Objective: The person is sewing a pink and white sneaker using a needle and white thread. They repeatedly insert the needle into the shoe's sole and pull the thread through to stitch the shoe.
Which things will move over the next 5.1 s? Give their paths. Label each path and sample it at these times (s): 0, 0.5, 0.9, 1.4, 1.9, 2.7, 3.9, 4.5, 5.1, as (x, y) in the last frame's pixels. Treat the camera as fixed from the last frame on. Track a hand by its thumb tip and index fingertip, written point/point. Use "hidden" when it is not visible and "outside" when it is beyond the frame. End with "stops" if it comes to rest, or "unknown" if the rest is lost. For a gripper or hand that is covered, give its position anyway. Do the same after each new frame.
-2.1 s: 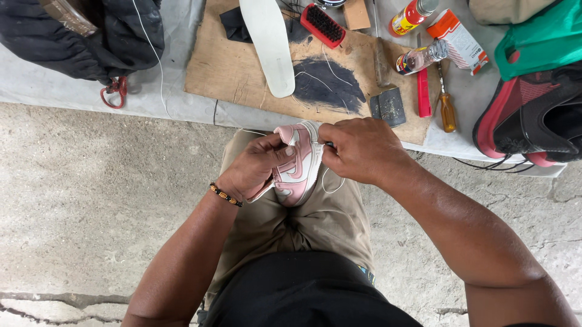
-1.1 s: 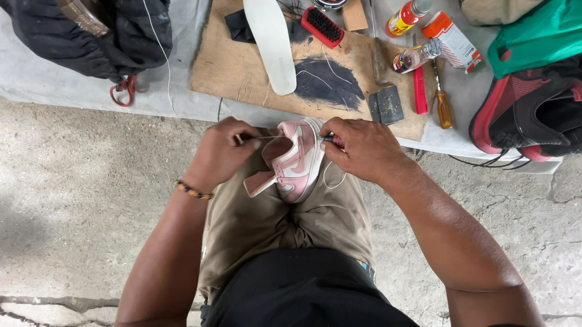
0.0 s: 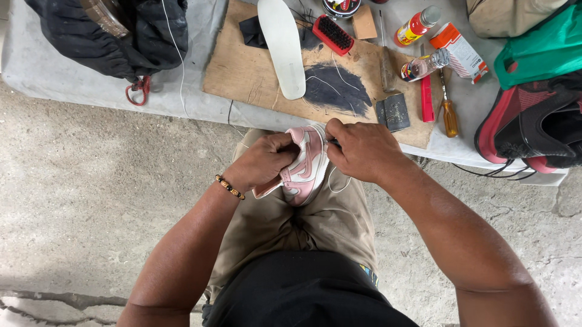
stitching awl needle with handle: (331, 142) (350, 141) (356, 147) (342, 139) (344, 141) (367, 159) (367, 149) (382, 151) (348, 151)
white sewing thread: (336, 189) (338, 188) (340, 145) (335, 144) (338, 146) (372, 140) (349, 141) (355, 144) (345, 145)
left hand: (293, 157)/(308, 142) (293, 150)/(299, 148) (294, 144)/(291, 148) (246, 136)/(237, 143) (262, 136)/(262, 126) (363, 141)/(363, 135) (280, 141)/(284, 121) (274, 139)/(268, 142) (277, 142)/(263, 157)
right hand: (329, 146)/(338, 141) (326, 146)/(359, 137) (352, 143)/(346, 143) (340, 141)/(337, 132) (344, 143)/(339, 137) (350, 162)/(353, 161) (353, 147)/(353, 136) (367, 155)/(364, 149) (338, 157)/(338, 150)

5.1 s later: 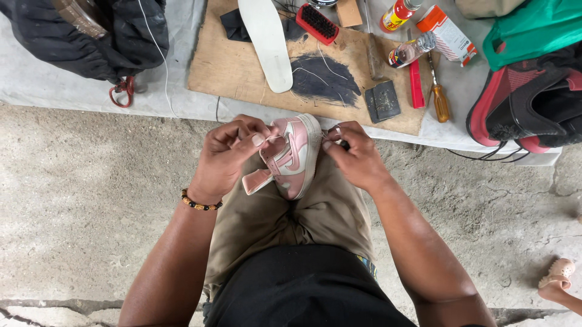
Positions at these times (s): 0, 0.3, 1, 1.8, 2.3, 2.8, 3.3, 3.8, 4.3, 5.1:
stitching awl needle with handle: (340, 142) (361, 156) (336, 139) (350, 155) (327, 146) (321, 141) (330, 166) (327, 145) stops
white sewing thread: (329, 134) (340, 143) (333, 132) (339, 130) (315, 131) stops
left hand: (266, 136)/(252, 152) (276, 142)/(276, 139) (258, 133)/(247, 143) (299, 149)/(301, 138) (295, 144)/(298, 135) (296, 144)/(298, 137) (295, 142)/(298, 134) (296, 140)/(298, 135) (294, 142)/(297, 136) (299, 144)/(303, 136)
right hand: (330, 149)/(330, 142) (367, 134)/(362, 147) (316, 139)/(341, 147) (345, 158)/(345, 152) (325, 151)/(319, 135) (313, 144)/(317, 134) (319, 182)/(316, 173) (330, 150)/(321, 135) (328, 150)/(317, 135) (323, 141)/(330, 142)

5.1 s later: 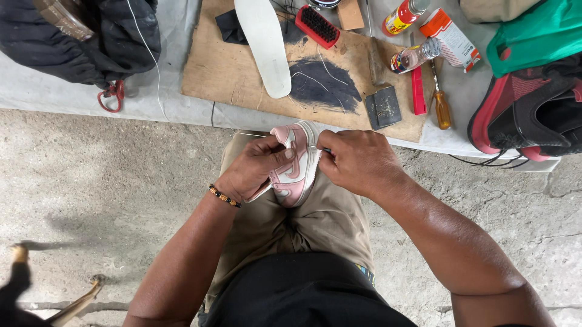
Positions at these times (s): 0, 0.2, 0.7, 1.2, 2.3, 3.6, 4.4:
stitching awl needle with handle: (325, 151) (319, 149) (322, 149) (320, 146) (342, 144) (336, 149) (373, 183)
white sewing thread: (249, 134) (249, 134) (235, 127) (266, 149) (328, 167) (324, 158) (337, 160)
left hand: (297, 153)/(301, 144) (300, 154)/(303, 142) (280, 140)/(278, 119) (253, 156)/(254, 157) (281, 152)/(288, 149) (234, 135)/(226, 141) (300, 154)/(304, 137)
right hand: (322, 150)/(329, 151) (317, 149)/(324, 150) (321, 155)/(323, 146) (320, 153)/(323, 144) (316, 150)/(350, 142) (333, 152)/(328, 142) (368, 204)/(347, 182)

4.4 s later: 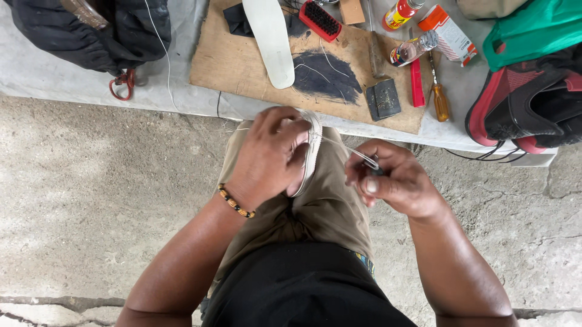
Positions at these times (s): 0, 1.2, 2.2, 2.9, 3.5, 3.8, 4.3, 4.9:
pink and white sneaker: (305, 154) (297, 154) stops
stitching awl needle with handle: (373, 165) (462, 145) (345, 159) (330, 140) (366, 135) (329, 151) (324, 145) (322, 143)
white sewing thread: (338, 144) (363, 140) (322, 146) (321, 136) (339, 136) (322, 157) stops
left hand: (302, 141)/(307, 123) (281, 125)/(296, 106) (255, 133)/(249, 142) (268, 138)/(260, 140) (281, 140)/(278, 135) (302, 143)/(295, 145) (303, 141)/(297, 141) (299, 146)/(298, 139)
right hand: (368, 185)/(347, 165) (425, 139)/(430, 135) (341, 141)/(340, 154) (303, 141)/(331, 143) (348, 133)/(358, 119) (329, 158)/(326, 142) (328, 154)/(320, 140) (324, 143)/(331, 143)

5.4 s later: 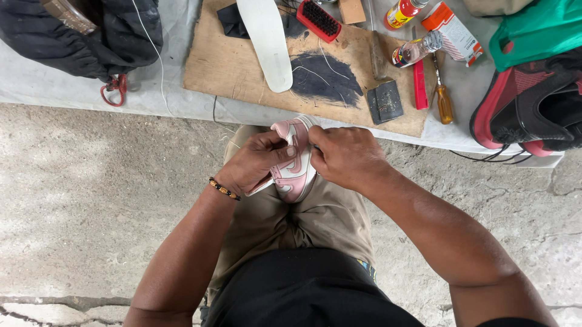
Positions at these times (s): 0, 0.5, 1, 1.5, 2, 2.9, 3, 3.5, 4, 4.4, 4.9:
stitching awl needle with handle: (313, 145) (321, 145) (319, 143) (318, 142) (319, 143) (322, 142) (323, 142) (321, 142) (322, 146) (342, 142) (332, 145)
white sewing thread: (232, 142) (263, 145) (273, 144) (271, 140) (318, 170) (250, 136) (248, 135) (271, 139) (319, 170) (326, 142) (321, 148)
left hand: (300, 154)/(302, 144) (256, 154)/(247, 140) (261, 149)/(267, 140) (258, 143)/(265, 137) (280, 151)/(294, 143) (233, 141)/(226, 137) (229, 144)/(224, 136) (263, 144)/(273, 140) (281, 153)/(295, 141) (281, 145)/(289, 141) (246, 131)/(249, 126)
right hand: (315, 150)/(324, 147) (316, 152)/(322, 142) (319, 150)/(325, 141) (317, 148)/(323, 140) (317, 150)/(326, 140) (318, 148)/(323, 138) (319, 148)/(322, 138) (317, 150)/(323, 139) (319, 152)/(327, 140) (312, 149)/(350, 140) (332, 151)/(326, 146)

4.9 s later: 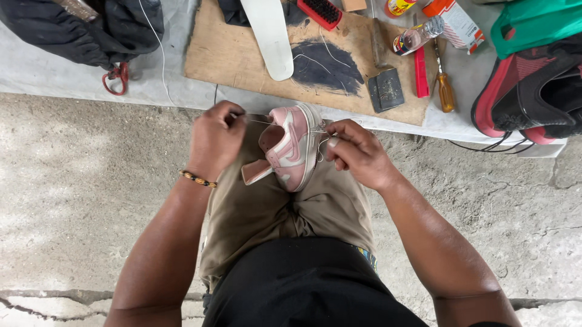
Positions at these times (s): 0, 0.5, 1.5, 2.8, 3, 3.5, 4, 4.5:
stitching awl needle with handle: (333, 135) (329, 133) (360, 154) (425, 147) (392, 139) (338, 136) (332, 137) (339, 141)
white sewing thread: (322, 138) (318, 139) (345, 138) (356, 140) (343, 140) (320, 129) (322, 126) (324, 131)
left hand: (247, 122)/(250, 117) (233, 122)/(233, 117) (338, 124)/(338, 122) (274, 114)/(271, 100) (273, 123)/(267, 114) (252, 136)/(244, 148) (271, 141)/(274, 135) (274, 136)/(273, 131)
right hand: (333, 141)/(327, 136) (328, 137)/(322, 128) (349, 160)/(348, 143) (398, 149)/(389, 141) (371, 134)/(384, 101) (333, 137)/(331, 141) (327, 132)/(325, 130) (321, 137)/(326, 127)

